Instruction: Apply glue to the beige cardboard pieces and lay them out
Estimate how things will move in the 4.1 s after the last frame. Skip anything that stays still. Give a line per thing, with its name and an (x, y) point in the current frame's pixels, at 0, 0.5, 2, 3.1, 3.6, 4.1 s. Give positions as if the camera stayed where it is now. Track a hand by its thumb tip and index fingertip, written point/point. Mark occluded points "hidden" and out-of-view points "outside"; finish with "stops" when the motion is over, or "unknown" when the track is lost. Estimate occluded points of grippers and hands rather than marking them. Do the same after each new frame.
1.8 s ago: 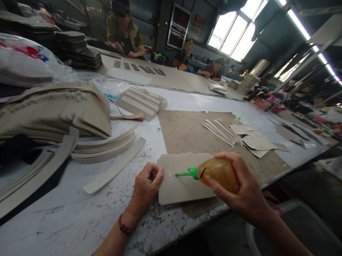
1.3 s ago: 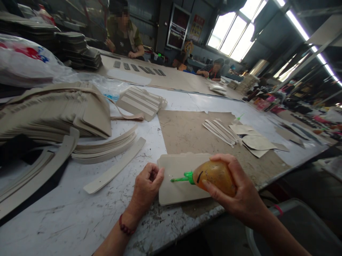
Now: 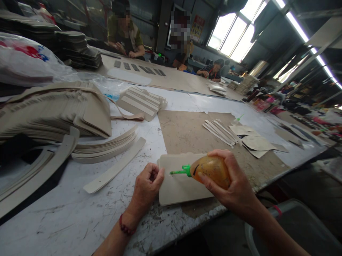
amber glue bottle with green nozzle: (210, 171) (213, 177) (217, 176) (228, 183) (222, 182) (280, 195)
right hand: (202, 174)/(210, 158) (206, 180)/(212, 163) (210, 178)/(216, 161) (219, 185)/(227, 169) (218, 182)/(223, 167) (274, 190)/(278, 183)

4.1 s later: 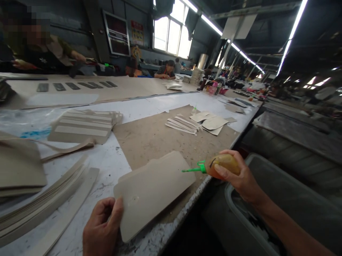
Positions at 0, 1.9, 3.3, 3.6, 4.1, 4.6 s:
amber glue bottle with green nozzle: (222, 166) (218, 162) (172, 186) (180, 180) (198, 168) (211, 160)
beige tabbed cardboard piece: (156, 192) hidden (157, 200) (158, 201) (161, 200) (164, 199)
right hand: (216, 165)/(221, 156) (211, 162)/(215, 151) (165, 189)/(170, 171) (175, 182)/(180, 166) (193, 171)/(197, 157) (205, 160)/(210, 149)

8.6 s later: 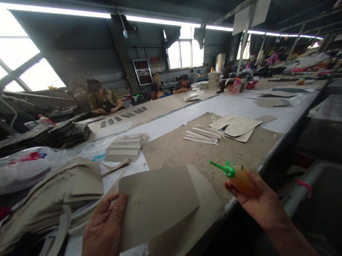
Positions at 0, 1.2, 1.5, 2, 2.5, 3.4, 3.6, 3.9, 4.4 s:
amber glue bottle with green nozzle: (243, 181) (217, 174) (218, 177) (239, 173) (194, 203) (175, 216) (172, 221) (178, 217) (220, 183)
beige tabbed cardboard piece: (158, 203) (165, 158) stops
beige tabbed cardboard piece: (200, 210) (200, 210) (216, 247) (171, 228) (160, 225) (152, 230) (151, 229) (153, 229) (157, 223)
left hand: (127, 194)/(124, 196) outside outside (156, 252)/(156, 240) (142, 238)/(146, 223) (138, 238)/(146, 223) (137, 238)/(145, 222) (138, 238)/(145, 222) (136, 239)/(139, 227)
right hand: (247, 170)/(244, 171) (223, 168)/(217, 170) (224, 170)/(219, 171) (243, 165)/(241, 164) (187, 207)/(192, 186) (170, 222)/(173, 198) (167, 228)/(170, 203) (172, 224)/(174, 200) (211, 186)/(219, 169)

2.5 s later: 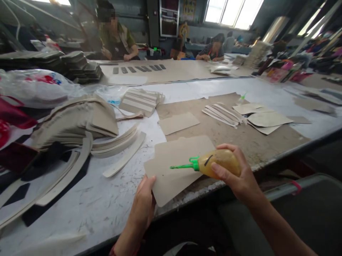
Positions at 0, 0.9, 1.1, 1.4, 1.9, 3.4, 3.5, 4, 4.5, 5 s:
amber glue bottle with green nozzle: (218, 164) (198, 168) (195, 170) (202, 169) (252, 157) (232, 157) (232, 155) (225, 163) (183, 171) (184, 173)
beige tabbed cardboard piece: (179, 171) (172, 171) (172, 171) (173, 171) (175, 169) (174, 170) (173, 169) (177, 180) (170, 183) (171, 184)
left hand: (157, 175)/(158, 166) (156, 173)/(157, 166) (155, 173)/(157, 165) (155, 174)/(156, 165) (152, 174)/(151, 167) (152, 173)/(149, 167) (152, 174)/(149, 167) (155, 178)/(153, 169) (147, 176)/(150, 169) (148, 178)/(151, 170)
right hand: (212, 164)/(218, 150) (192, 171)/(199, 154) (189, 174)/(196, 157) (194, 173)/(201, 156) (241, 156)/(253, 144) (226, 157)/(235, 145) (225, 155)/(234, 143) (218, 163)/(228, 149) (178, 172)/(187, 156) (180, 173)/(188, 156)

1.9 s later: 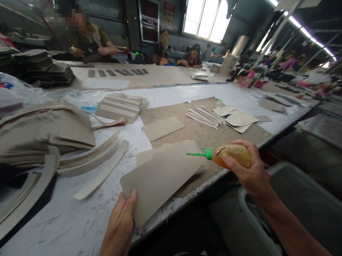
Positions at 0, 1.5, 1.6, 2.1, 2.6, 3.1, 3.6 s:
amber glue bottle with green nozzle: (231, 156) (215, 158) (214, 157) (208, 166) (169, 180) (170, 182) (180, 176)
beige tabbed cardboard piece: (162, 178) (159, 179) (159, 178) (164, 188) (160, 193) stops
left hand: (137, 187)/(136, 179) (136, 186)/(133, 179) (136, 187)/(133, 179) (140, 192)/(138, 181) (131, 191)/(135, 181) (132, 193)/(136, 182) (132, 193)/(134, 184)
right hand: (222, 157)/(231, 145) (209, 159)/(216, 147) (209, 158)/(215, 145) (202, 167)/(210, 151) (164, 182)/(172, 164) (166, 182)/(173, 164) (175, 176)/(182, 160)

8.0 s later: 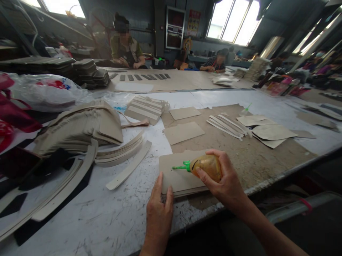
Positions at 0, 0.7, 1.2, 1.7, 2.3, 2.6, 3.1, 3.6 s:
amber glue bottle with green nozzle: (205, 169) (262, 175) (257, 175) (252, 170) (258, 175) (262, 171) (209, 167) (197, 167)
beige tabbed cardboard piece: (187, 171) (184, 176) (179, 175) (177, 176) (179, 177) (182, 178) (185, 180) (189, 184)
left hand: (169, 187)/(161, 174) (166, 190)/(153, 178) (171, 182)/(156, 176) (172, 183)/(155, 176) (172, 187)/(156, 179) (170, 184)/(157, 179) (163, 172)/(158, 170) (164, 173)/(158, 173)
right hand: (199, 169)/(207, 155) (254, 172)/(262, 164) (251, 173)/(258, 164) (246, 169)/(254, 159) (250, 172)/(257, 162) (255, 167)/(263, 159) (205, 166)/(212, 155) (191, 166)/(199, 154)

